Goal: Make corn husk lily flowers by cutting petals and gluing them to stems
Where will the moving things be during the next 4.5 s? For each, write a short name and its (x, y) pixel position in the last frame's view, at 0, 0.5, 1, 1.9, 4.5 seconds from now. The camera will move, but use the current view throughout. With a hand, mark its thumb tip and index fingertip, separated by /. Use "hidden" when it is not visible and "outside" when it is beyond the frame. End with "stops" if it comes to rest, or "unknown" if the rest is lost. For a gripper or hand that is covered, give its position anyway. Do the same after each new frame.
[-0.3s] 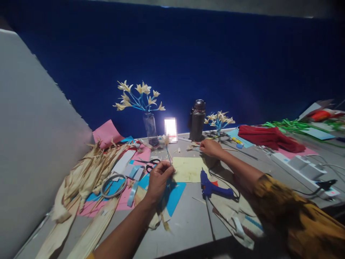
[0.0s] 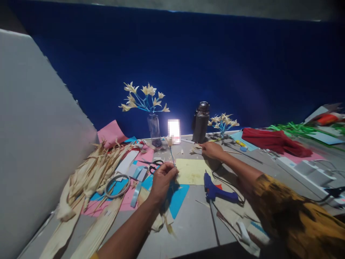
corn husk lily with blue stem: (170, 147) (178, 156) (177, 156) (174, 155) (170, 152)
corn husk lily with blue stem: (199, 147) (187, 151) (190, 153) (185, 159) (185, 155)
left hand: (178, 168)/(174, 170) (185, 175)/(182, 178) (183, 173)/(181, 176) (187, 178)/(183, 179) (183, 175)/(178, 176)
right hand: (200, 150)/(201, 149) (184, 164)/(187, 165) (182, 166)/(187, 167) (185, 172)/(186, 174) unknown

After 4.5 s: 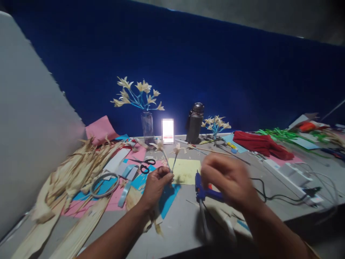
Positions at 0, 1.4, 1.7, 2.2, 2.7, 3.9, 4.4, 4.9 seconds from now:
corn husk lily with blue stem: (162, 151) (173, 154) (174, 156) (174, 165) (170, 165) (167, 157) (171, 158) (175, 158)
corn husk lily with blue stem: (176, 153) (181, 155) (183, 156) (185, 161) stops
left hand: (174, 174)/(169, 175) (176, 177)/(178, 183) (175, 178)/(177, 186) (175, 177)/(176, 179) (178, 177)/(175, 178) (176, 175)/(174, 175) (175, 177)/(177, 175) (176, 178)/(177, 179)

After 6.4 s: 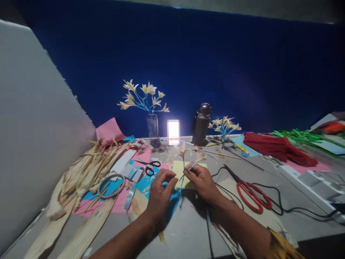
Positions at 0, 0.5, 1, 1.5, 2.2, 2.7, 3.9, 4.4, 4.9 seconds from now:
corn husk lily with blue stem: (183, 158) (181, 159) (182, 153) (187, 155) (186, 154) (179, 164) (167, 154) (166, 150) (164, 151)
corn husk lily with blue stem: (198, 160) (196, 162) (199, 161) (197, 161) (198, 161) (198, 167) (183, 156) stops
left hand: (178, 180)/(176, 179) (184, 184)/(183, 190) (183, 187)/(181, 182) (184, 188)/(184, 193) (186, 187)/(184, 192) (183, 181)/(183, 185) (177, 177)/(173, 175) stops
right hand: (184, 171)/(185, 175) (183, 174)/(184, 178) (185, 171)/(185, 173) (186, 174)/(186, 177) (185, 173)/(186, 176) (183, 177)/(182, 179) (207, 155)/(208, 151) stops

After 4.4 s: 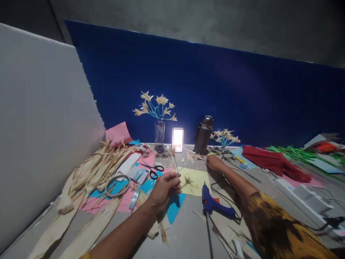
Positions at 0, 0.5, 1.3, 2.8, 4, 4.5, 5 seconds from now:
corn husk lily with blue stem: (174, 155) (172, 155) (170, 158) (175, 158) (183, 157) (176, 168) (181, 166)
corn husk lily with blue stem: (188, 160) (187, 162) hidden (194, 162) (200, 166) (193, 169) (191, 169)
corn husk lily with blue stem: (201, 158) (202, 158) (180, 156) (171, 162) (165, 171) (171, 167) (168, 165)
left hand: (182, 180)/(180, 177) (181, 179)/(179, 177) (182, 180)/(181, 179) (184, 179)/(183, 184) stops
right hand: (205, 165)/(206, 162) (206, 164)/(206, 161) (180, 167)/(183, 168) (181, 179)/(183, 182) (184, 182)/(185, 184) (182, 187)/(180, 190) (181, 190)/(180, 191)

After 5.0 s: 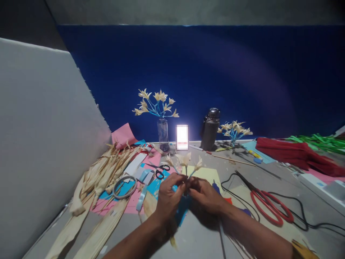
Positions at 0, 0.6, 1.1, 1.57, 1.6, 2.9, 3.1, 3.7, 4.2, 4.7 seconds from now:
corn husk lily with blue stem: (186, 165) (185, 163) (185, 162) (183, 161) (184, 161) (181, 162) (181, 163) (180, 161) (177, 161) (176, 162)
corn husk lily with blue stem: (197, 168) (195, 164) (196, 164) (196, 164) (197, 164) (193, 166) (195, 166) (194, 164) (188, 160) (185, 158)
left hand: (187, 183)/(189, 185) (185, 181)/(183, 173) (190, 182)/(187, 185) (189, 181)/(186, 185) (189, 182)/(186, 185) (191, 182)/(185, 188) (191, 184)/(184, 189) (189, 182)/(185, 188) (183, 177)/(181, 182) (182, 175)/(180, 179)
right hand: (187, 190)/(186, 192) (185, 188)/(187, 190) (186, 187)/(187, 190) (185, 190)/(188, 190) (185, 190)/(188, 191) (188, 191)/(191, 194) (189, 192)/(191, 196) (187, 194)/(189, 194) stops

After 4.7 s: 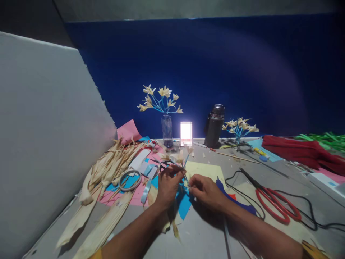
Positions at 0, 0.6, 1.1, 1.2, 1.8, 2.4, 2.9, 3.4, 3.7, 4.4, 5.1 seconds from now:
corn husk lily with blue stem: (180, 157) (181, 160) (178, 155) (179, 154) (182, 151) (188, 156) (182, 156) (182, 157) (181, 158) (186, 155) (187, 154)
corn husk lily with blue stem: (189, 153) (189, 158) (186, 159) (186, 159) (187, 156) (197, 160) (196, 160) (196, 160) (195, 160) (201, 161) (205, 162)
corn husk lily with blue stem: (169, 158) (166, 164) (166, 171) (168, 175) (170, 163) (167, 167) (171, 166) (175, 164) (168, 174) (168, 165) (167, 169)
left hand: (186, 169)/(183, 174) (189, 173)/(188, 172) (189, 173)/(189, 174) (190, 173)/(190, 174) (189, 173)/(185, 169) (192, 177)/(188, 172) (193, 177)/(189, 174) (193, 180)/(189, 181) (194, 181)/(188, 179) (193, 177)/(186, 173) (192, 176)/(187, 175)
right hand: (192, 190)/(190, 190) (192, 187)/(191, 189) (192, 184)/(192, 188) (191, 184)/(192, 188) (192, 180)/(192, 187) (193, 180)/(193, 179) (192, 177)/(193, 180) (192, 177)/(195, 181) (192, 176)/(195, 180) (192, 176)/(192, 179) (193, 175)/(194, 177)

